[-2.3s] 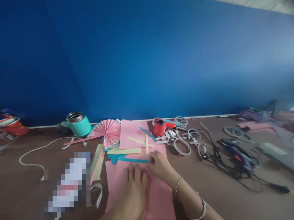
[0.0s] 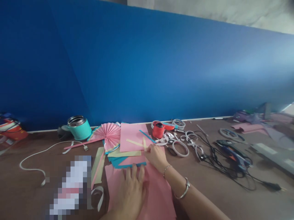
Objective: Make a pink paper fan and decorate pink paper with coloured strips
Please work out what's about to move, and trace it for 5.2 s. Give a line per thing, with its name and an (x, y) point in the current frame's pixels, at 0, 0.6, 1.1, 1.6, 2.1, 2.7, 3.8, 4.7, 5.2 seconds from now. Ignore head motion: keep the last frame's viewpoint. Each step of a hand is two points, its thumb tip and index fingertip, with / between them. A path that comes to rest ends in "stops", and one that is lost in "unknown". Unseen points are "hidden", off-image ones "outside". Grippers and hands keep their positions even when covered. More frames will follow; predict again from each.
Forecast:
yellow paper strip: (145, 144) (157, 138) (150, 155) (158, 170) (165, 170) (162, 172) (152, 159) stops
left hand: (142, 181)/(142, 166) (142, 185)/(142, 175) (140, 182)/(143, 170) (139, 175)/(146, 166) (141, 175)/(146, 166) (143, 174)/(146, 169) (142, 176)/(145, 175) (142, 175)/(146, 172) (142, 175)/(145, 175)
right hand: (147, 153)/(148, 154) (161, 148)/(158, 149) (155, 155)/(155, 159) (158, 160)/(160, 163) (160, 156)/(165, 165) (162, 159)/(159, 159) (156, 155)/(163, 159) stops

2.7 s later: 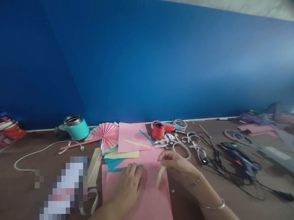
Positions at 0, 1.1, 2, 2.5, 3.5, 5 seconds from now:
yellow paper strip: (160, 176) (150, 162) stops
left hand: (139, 177)/(143, 171) (139, 179)/(142, 178) (139, 178)/(143, 175) (138, 179)/(142, 178) (137, 170)/(142, 165) (137, 171)/(144, 165)
right hand: (160, 162)/(158, 162) (154, 157)/(162, 162) stops

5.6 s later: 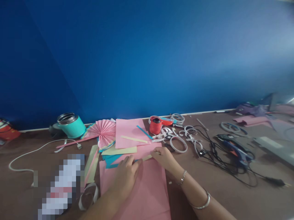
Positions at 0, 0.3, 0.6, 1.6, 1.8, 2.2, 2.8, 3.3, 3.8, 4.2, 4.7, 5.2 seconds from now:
long blue paper strip: (121, 164) (121, 165) (121, 165) (122, 165) (122, 166) (118, 170) stops
yellow paper strip: (148, 158) (148, 158) (148, 158) (147, 159) (147, 158) (150, 153) (150, 153) (150, 152) (150, 152) (150, 152) (150, 140) (137, 134)
left hand: (135, 167)/(142, 161) (134, 167)/(142, 162) (135, 166)/(141, 162) (136, 164)/(139, 165) (134, 169)/(139, 161) (143, 158)/(149, 152) (146, 156)/(149, 158) (147, 154)/(150, 157) (147, 154)/(150, 157) (146, 153)/(149, 156) (153, 158)/(156, 159) (148, 160)/(153, 156)
right hand: (152, 154)/(157, 158) (153, 154)/(156, 159) (154, 155)/(154, 159) (155, 156)/(157, 159) (155, 155)/(157, 158) (152, 154)/(153, 157) (155, 155)/(151, 157) (155, 154)/(152, 156) (155, 155)/(151, 156) (155, 153)/(153, 156) (152, 142)/(148, 140) (142, 132)/(135, 128)

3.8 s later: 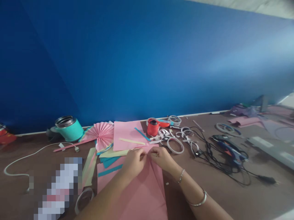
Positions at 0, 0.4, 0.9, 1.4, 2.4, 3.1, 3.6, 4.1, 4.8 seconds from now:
long blue paper strip: (115, 169) (115, 169) (115, 169) (115, 169) (115, 169) (122, 166) (125, 165) (127, 165) (136, 163)
yellow paper strip: (147, 153) (148, 153) (147, 142) (134, 136) stops
left hand: (144, 155)/(147, 158) (144, 155)/(146, 157) (151, 160)/(154, 161) (146, 162)/(150, 157) (152, 210)/(150, 188) (147, 201)/(143, 173) (138, 189)/(137, 172) (128, 185)/(130, 173) (130, 169)/(138, 162)
right hand: (152, 156)/(149, 158) (152, 154)/(151, 157) (149, 143)/(146, 142) (140, 134)/(133, 131) (148, 138)/(146, 138) (147, 138)/(145, 137) (145, 140)/(144, 141) (147, 140)/(144, 140) (145, 161)/(143, 159)

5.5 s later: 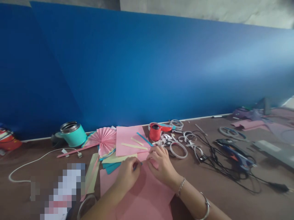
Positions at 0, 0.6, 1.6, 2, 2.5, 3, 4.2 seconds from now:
long blue paper strip: (113, 169) (114, 168) hidden hidden hidden hidden (108, 189)
small torn yellow paper piece: (144, 161) (145, 154) (145, 160) (149, 158) (148, 158) (145, 162) hidden
large pink paper sheet: (141, 191) (143, 191) (140, 191) (138, 191) (140, 191) (139, 193) (140, 198)
left hand: (138, 164)/(140, 168) (140, 164)/(143, 167) (139, 163)/(143, 165) (137, 163)/(140, 165) (138, 162)/(141, 162) (139, 162)/(142, 163) (139, 163)/(142, 167)
right hand: (151, 161)/(147, 157) (145, 162)/(144, 164) (152, 161)/(149, 163) (152, 157)/(157, 162) (154, 154)/(150, 153) (150, 160)/(147, 160) (156, 156)/(154, 159)

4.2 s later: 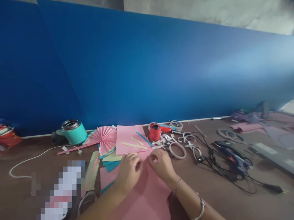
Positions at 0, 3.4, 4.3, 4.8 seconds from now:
long blue paper strip: (108, 187) (111, 179) stops
short blue paper strip: (144, 139) hidden (135, 170) (134, 170)
large pink paper sheet: (140, 196) hidden (131, 200) (131, 200)
right hand: (155, 156)/(153, 158) (139, 137)/(141, 134) (144, 168)/(147, 172) (144, 168)/(147, 171)

